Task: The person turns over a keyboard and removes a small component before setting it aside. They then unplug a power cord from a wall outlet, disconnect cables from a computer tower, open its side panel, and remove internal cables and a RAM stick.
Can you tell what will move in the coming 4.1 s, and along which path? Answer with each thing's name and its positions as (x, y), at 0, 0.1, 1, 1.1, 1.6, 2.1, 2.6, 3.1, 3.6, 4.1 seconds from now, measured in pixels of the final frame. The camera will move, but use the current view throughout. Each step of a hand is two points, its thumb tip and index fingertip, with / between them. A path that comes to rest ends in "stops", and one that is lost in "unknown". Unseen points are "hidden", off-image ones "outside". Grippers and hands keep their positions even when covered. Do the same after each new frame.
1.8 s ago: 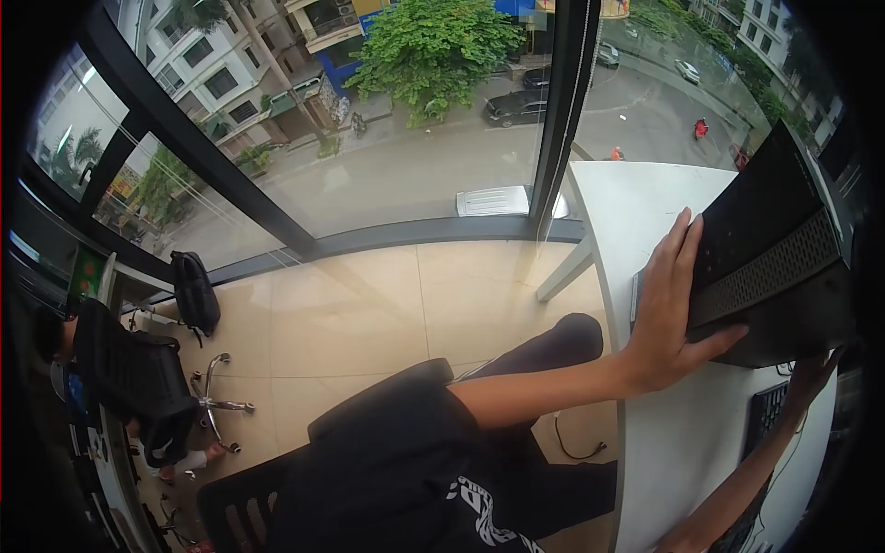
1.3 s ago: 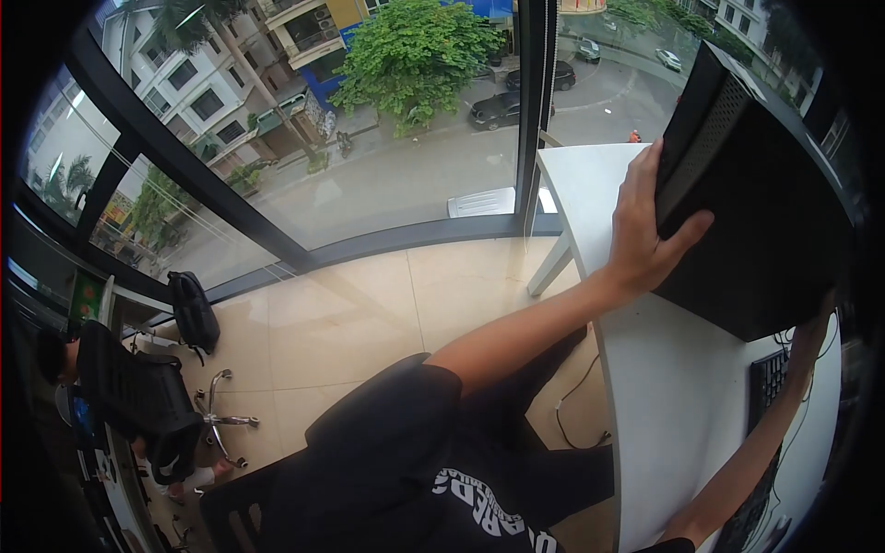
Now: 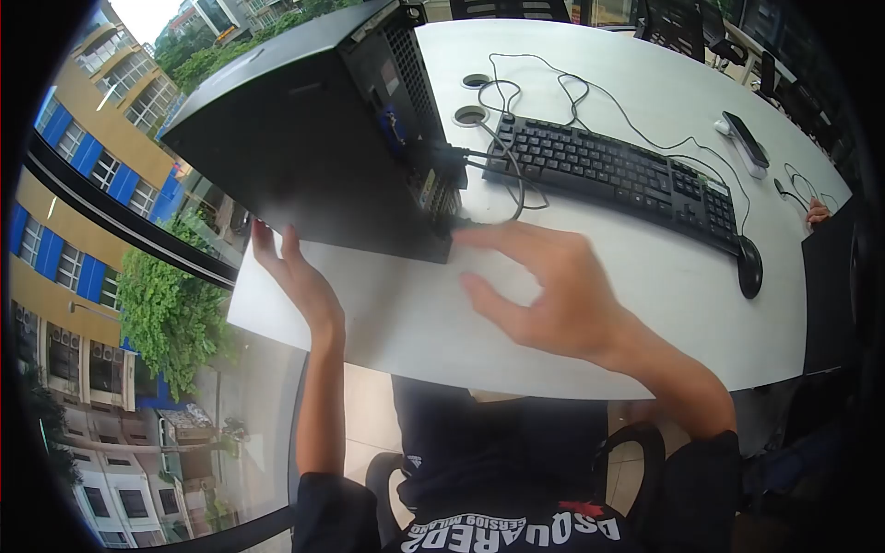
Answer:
black computer tower: (332, 145) (328, 148) (325, 151) (315, 148) (301, 165) (301, 171) (286, 156) (295, 157) (282, 163) (243, 189)
thin black USB cables: (505, 166) (505, 166) (505, 166) (505, 166) (505, 166) (412, 261) (399, 260) (408, 283) (395, 292) (409, 268)
left hand: (281, 228)/(259, 218) (310, 235)/(289, 220) (295, 190)/(306, 168) (300, 186)/(318, 167) (140, 154)/(163, 84) outside/(266, 63) outside/(259, 24) (198, 0)/(247, 22) outside/(258, 13) (181, 3)/(236, 50)
right hand: (480, 275)/(486, 226) (540, 202)/(533, 199) (405, 234)/(425, 217) (388, 245)/(415, 226) (434, 207)/(438, 200) (378, 243)/(386, 232) (361, 254)/(364, 242) (361, 251)/(378, 249) (360, 253)/(398, 271) (378, 257)/(409, 276)

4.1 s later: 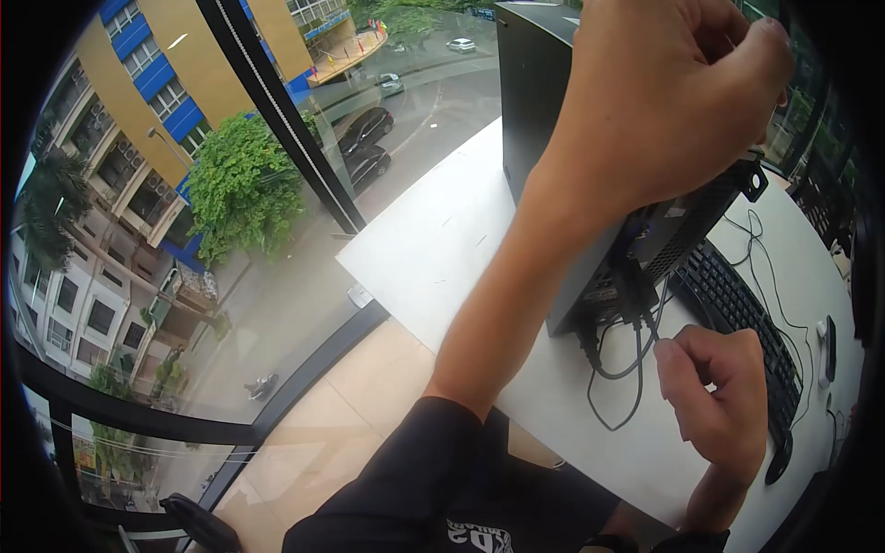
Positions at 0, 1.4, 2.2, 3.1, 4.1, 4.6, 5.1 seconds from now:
black computer tower: (622, 207) (693, 242) (677, 244) (653, 247) (621, 252) (619, 255) (617, 258)
thin black USB cables: (642, 359) (626, 381) (711, 427) (718, 371) stops
right hand: (660, 354)/(670, 383) (663, 330)/(629, 344) (781, 401)/(769, 393) (744, 355)/(754, 331) (575, 342)/(599, 347) unknown

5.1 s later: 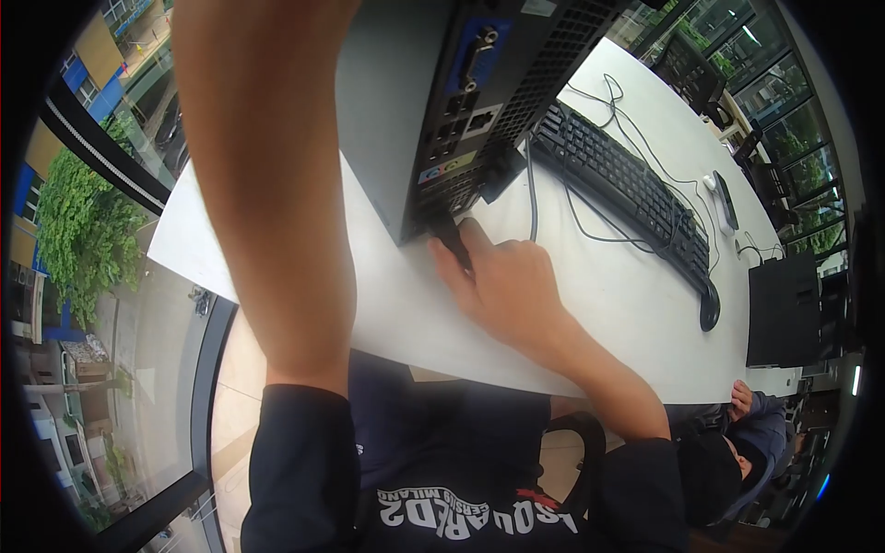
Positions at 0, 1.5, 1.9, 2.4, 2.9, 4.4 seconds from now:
black computer tower: (463, 104) (526, 109) (593, 117) (614, 105) (589, 101) (570, 75)
thick black power cord: (534, 214) (529, 208) (520, 218) (513, 212) (506, 204) (500, 220)
right hand: (439, 250)/(464, 238) (435, 237)/(465, 230) (436, 244)/(464, 242) (439, 246)/(465, 247) (444, 244)/(467, 251) (476, 302)/(505, 315)

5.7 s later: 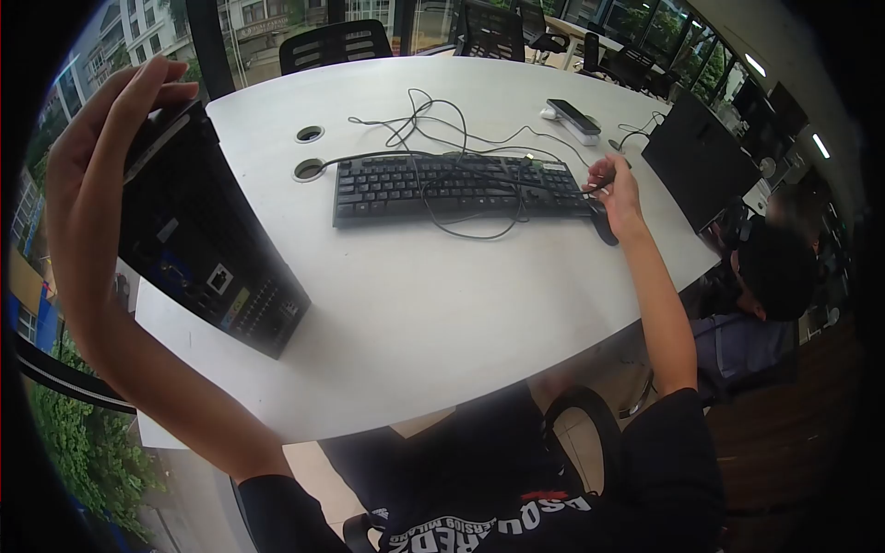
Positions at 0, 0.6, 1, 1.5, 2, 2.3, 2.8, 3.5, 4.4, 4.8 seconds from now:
black computer tower: (207, 242) (214, 236) (215, 235) (191, 251) (188, 227) (180, 219) (168, 242) (149, 268) stops
thick black power cord: (463, 160) (439, 176) stops
left hand: (132, 88)/(168, 64) (130, 88)/(163, 65) (124, 91)/(161, 63) (149, 64)/(176, 68) (230, 268)/(137, 263) (291, 232)/(160, 288) (259, 260)/(157, 302) (216, 360)/(118, 364) (197, 372)/(126, 406) (141, 397)/(121, 377)
right hand: (608, 150)/(598, 163) (565, 187)/(573, 186) (520, 229)/(529, 205) (478, 243)/(474, 217) (301, 322)/(281, 259) (305, 344)/(281, 267) (314, 370)/(290, 283) (287, 291)/(278, 246) (238, 177)/(230, 195) (272, 227)/(275, 225)

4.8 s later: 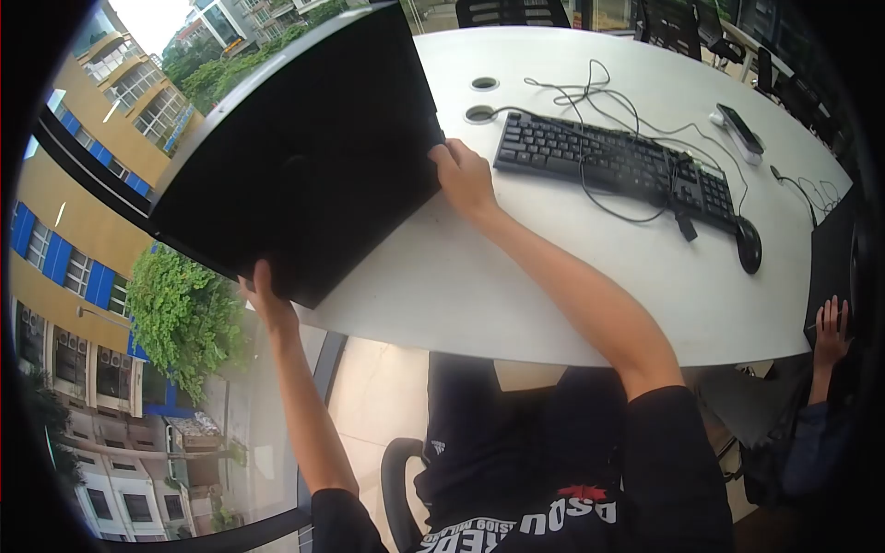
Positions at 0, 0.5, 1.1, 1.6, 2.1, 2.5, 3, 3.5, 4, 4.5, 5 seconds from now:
black computer tower: (304, 159) (312, 179) (311, 174) (325, 158) (352, 168) (350, 159) (343, 161) (347, 154) (340, 158) stops
computer side panel: (315, 166) (315, 166) (315, 166) (315, 166) (315, 166) (315, 166) (315, 166) (335, 177) stops
left hand: (262, 262)/(250, 245) (253, 261)/(258, 240) (255, 270)/(260, 245) (248, 270)/(262, 242) (272, 249)/(284, 228) (284, 248)/(284, 228) (285, 251)/(280, 223) (240, 257)/(275, 221) (239, 249)/(268, 219) stops
right hand: (434, 151)/(437, 153) (538, 216)/(537, 191) (448, 117)/(434, 129) (456, 127)/(431, 141) (491, 118)/(459, 123) (510, 111)/(483, 108) (313, 179)/(319, 155) (253, 192)/(292, 154) (252, 192)/(289, 165) (251, 190)/(292, 171) (249, 196)/(291, 180)

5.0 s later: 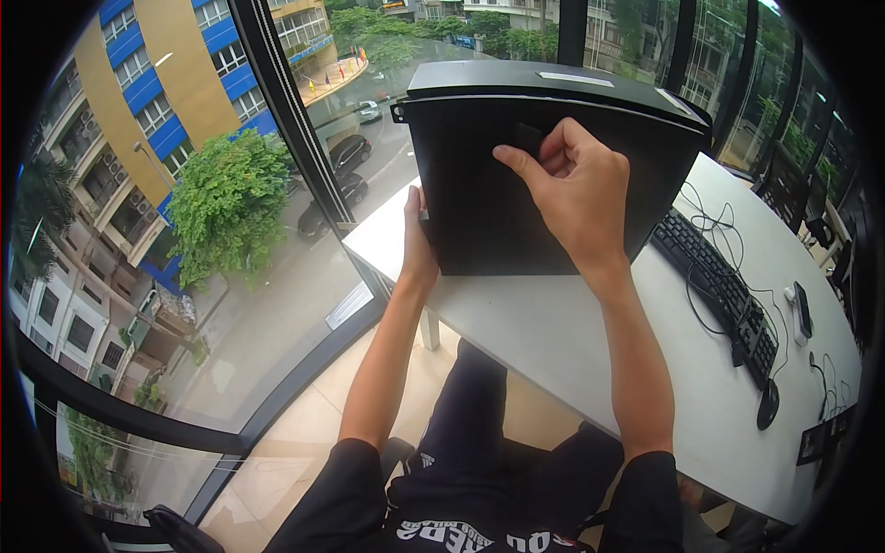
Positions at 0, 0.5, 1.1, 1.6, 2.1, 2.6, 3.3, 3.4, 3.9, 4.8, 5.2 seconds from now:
black computer tower: (546, 163) (551, 147) (547, 172) (538, 175) (535, 175) (526, 176) (530, 164) (527, 156) (534, 137) (521, 154) (507, 161)
computer side panel: (550, 182) (554, 219) (555, 349) (546, 365) (545, 362) (543, 361) (550, 356) (545, 346) (577, 275) (569, 346) (566, 375)
left hand: (411, 183)/(446, 173) (415, 191)/(443, 182) (412, 186)/(447, 176) (414, 186)/(439, 177) (408, 190)/(434, 179) (420, 190)/(436, 176) (425, 173)/(437, 165) (430, 171)/(441, 165) (441, 153)/(455, 151) (467, 134)/(459, 121) (464, 131)/(457, 124)
right hand: (504, 150)/(542, 164) (517, 218)/(559, 226) (517, 438)/(535, 408) (517, 449)/(508, 434) (531, 426)/(538, 404) (516, 429)/(530, 403) (520, 395)/(518, 395) (507, 385)/(501, 381) (566, 292)/(547, 284) (554, 374)/(540, 377) (552, 413)/(546, 401)

